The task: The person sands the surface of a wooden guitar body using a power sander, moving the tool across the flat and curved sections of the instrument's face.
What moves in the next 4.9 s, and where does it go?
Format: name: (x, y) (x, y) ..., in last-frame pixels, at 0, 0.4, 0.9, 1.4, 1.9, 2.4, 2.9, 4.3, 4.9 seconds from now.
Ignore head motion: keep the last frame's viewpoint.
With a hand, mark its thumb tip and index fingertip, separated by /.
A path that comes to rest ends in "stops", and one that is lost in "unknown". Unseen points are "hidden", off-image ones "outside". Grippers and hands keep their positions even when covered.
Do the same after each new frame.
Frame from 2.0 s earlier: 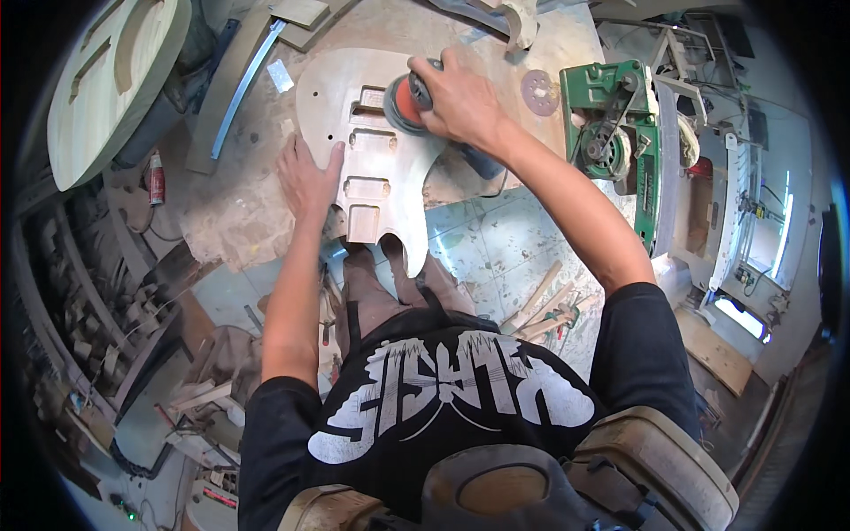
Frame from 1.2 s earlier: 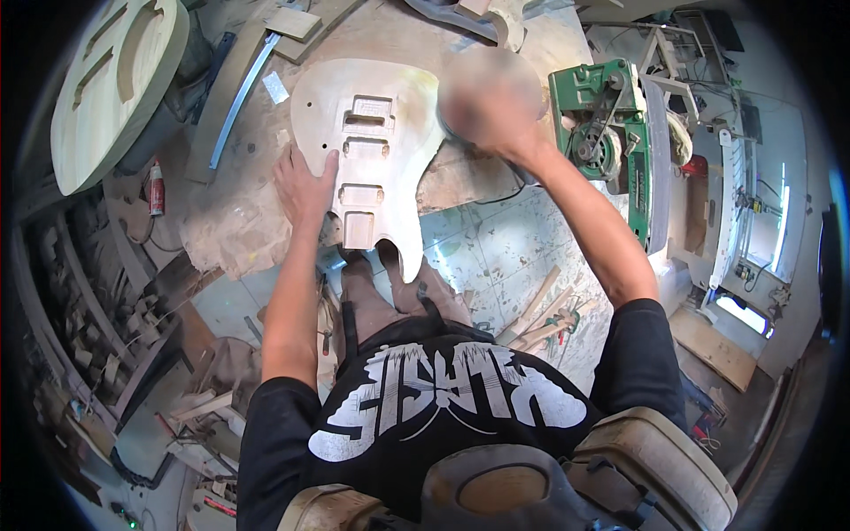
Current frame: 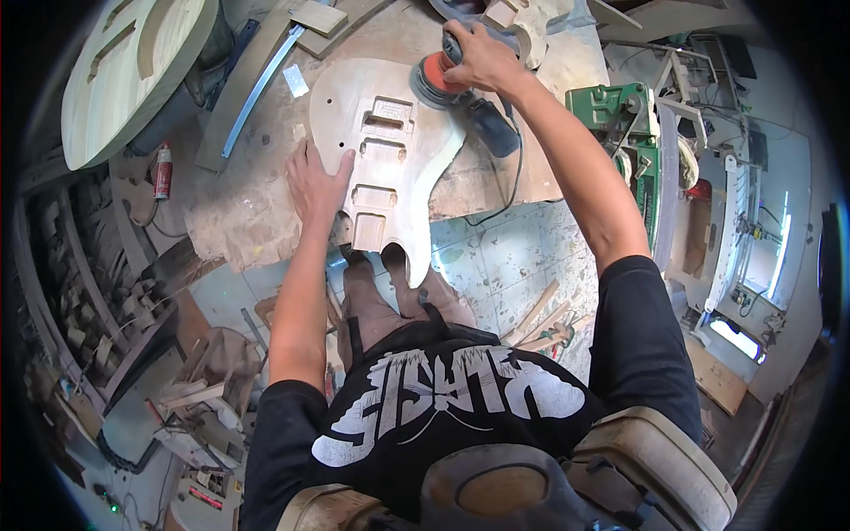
orange and black orbital sander: (446, 74) (431, 163) (441, 123) (462, 205) (453, 195) (454, 182) (456, 183) (454, 205) (451, 163)
right hand: (448, 77)/(444, 31) (453, 180)/(430, 145) (457, 136)/(446, 93) (472, 231)/(466, 196) (466, 217)/(460, 180) (468, 199)/(461, 163) (471, 203)/(461, 168) (465, 219)/(454, 184) (466, 181)/(457, 144)

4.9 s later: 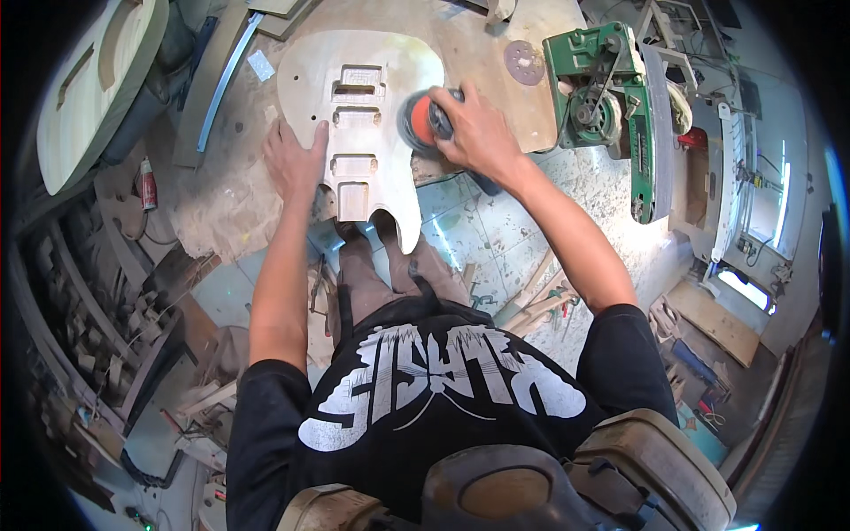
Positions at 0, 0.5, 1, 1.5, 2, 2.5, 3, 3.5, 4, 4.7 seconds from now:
orange and black orbital sander: (430, 119) (437, 113) (441, 110) (448, 103) (463, 93) (419, 173) (526, 260) (484, 233) (435, 206) (424, 175)
left hand: (323, 125)/(281, 120) (325, 126)/(282, 120) (325, 126)/(282, 120) (326, 127)/(283, 120) (326, 126)/(283, 119) (322, 124)/(279, 116) (409, 179)/(410, 139) (345, 164)/(340, 146) (303, 144)/(284, 130) (306, 144)/(285, 130)
right hand: (448, 136)/(434, 99) (451, 130)/(442, 87) (452, 128)/(443, 85) (458, 118)/(455, 76) (472, 106)/(471, 65) (434, 188)/(424, 149) (524, 269)/(548, 238) (483, 251)/(502, 215) (443, 225)/(439, 186) (434, 187)/(431, 150)

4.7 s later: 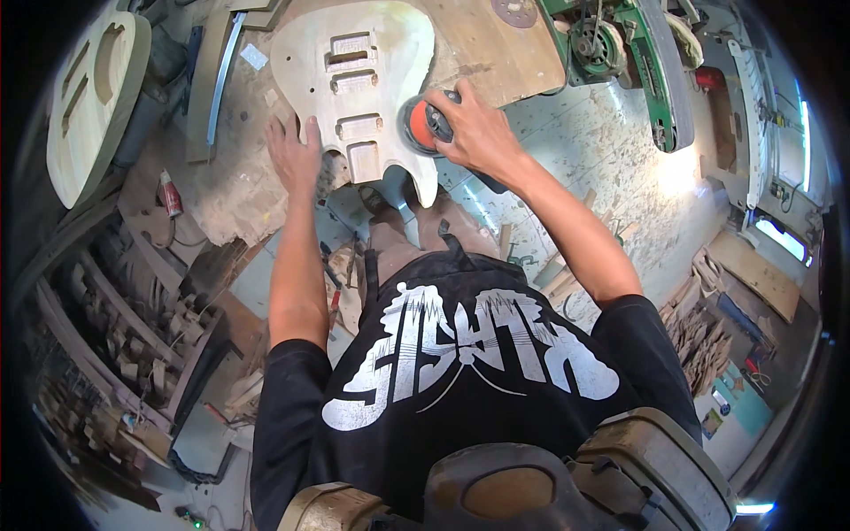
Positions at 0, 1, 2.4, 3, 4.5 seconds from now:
orange and black orbital sander: (430, 125) (430, 94) (407, 62) (426, 15) (441, 88)
right hand: (444, 136)/(432, 99) (439, 109)/(427, 71) (414, 73)/(406, 30) (427, 16)/outside (457, 102)/(445, 64)

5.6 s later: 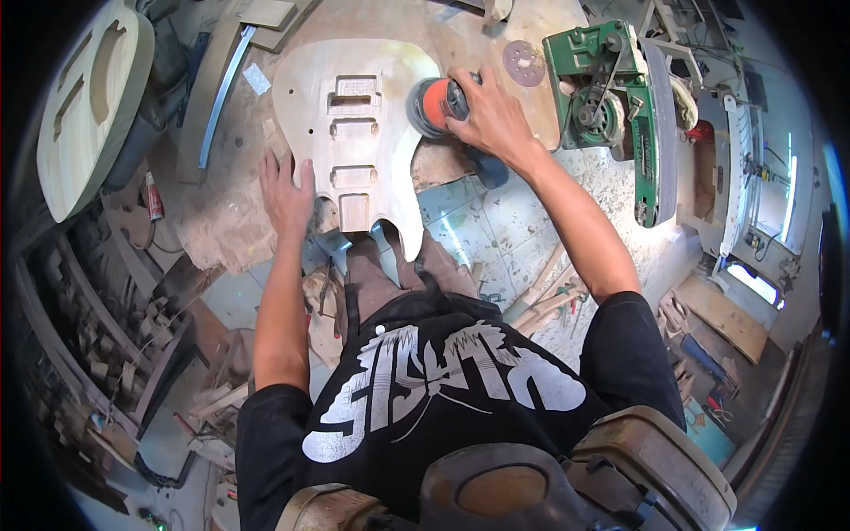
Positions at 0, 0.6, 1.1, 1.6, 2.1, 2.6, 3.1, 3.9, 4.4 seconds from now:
orange and black orbital sander: (444, 105) (456, 57) (459, 57) (455, 70) (459, 80) (458, 86) (448, 109) (451, 67) (447, 58)
right hand: (454, 115)/(454, 74) (457, 60)/(468, 18) (459, 61)/(468, 20) (460, 71)/(469, 30) (463, 84)/(473, 45) (460, 93)/(471, 54) (454, 112)/(463, 71) (456, 66)/(465, 26) (450, 60)/(456, 20)

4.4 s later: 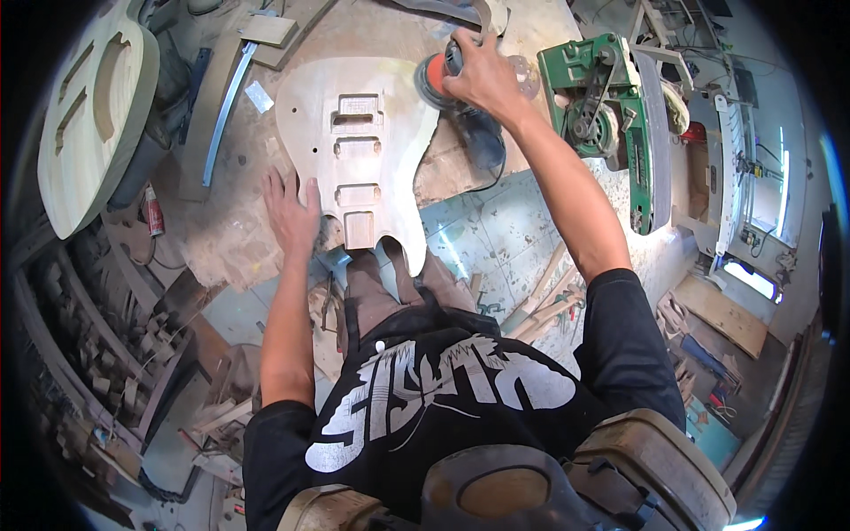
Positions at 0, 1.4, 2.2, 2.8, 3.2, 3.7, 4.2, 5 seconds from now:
orange and black orbital sander: (446, 76) (550, 218) (557, 262) (558, 254) (563, 267) (556, 277) (503, 216) (479, 207)
pale wooden guitar body: (359, 149) (358, 134) (341, 132) (304, 184) (316, 169) (363, 135) (359, 137) (368, 140)
left hand: (311, 181)/(289, 167) (319, 171)/(290, 155) (396, 210)/(371, 216) (324, 291)/(291, 277) (277, 272)/(262, 254) (273, 223)/(272, 196) (276, 149)/(255, 134) (293, 138)/(264, 131)
right hand: (449, 78)/(455, 38) (548, 230)/(581, 197) (556, 270)/(581, 244) (557, 265)/(580, 234) (562, 277)/(591, 249) (553, 286)/(583, 258) (511, 235)/(516, 196) (489, 230)/(479, 199)

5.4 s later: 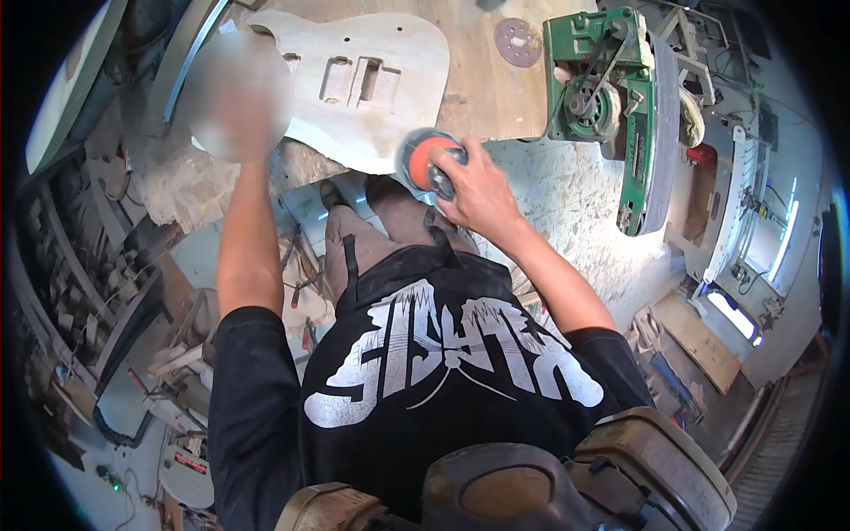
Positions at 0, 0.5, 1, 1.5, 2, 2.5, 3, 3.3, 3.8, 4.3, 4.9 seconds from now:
orange and black orbital sander: (434, 165) (437, 152) (435, 157) (452, 145) (446, 133) (443, 132) (447, 136) (437, 127) (423, 144) (428, 120) (442, 154)
right hand: (444, 194)/(434, 157) (448, 178)/(436, 139) (450, 184)/(432, 144) (464, 166)/(452, 125) (461, 158)/(452, 115) (456, 154)/(449, 112) (455, 157)/(450, 115) (446, 155)/(436, 118) (431, 171)/(422, 131) (442, 140)/(434, 99) (457, 184)/(446, 147)

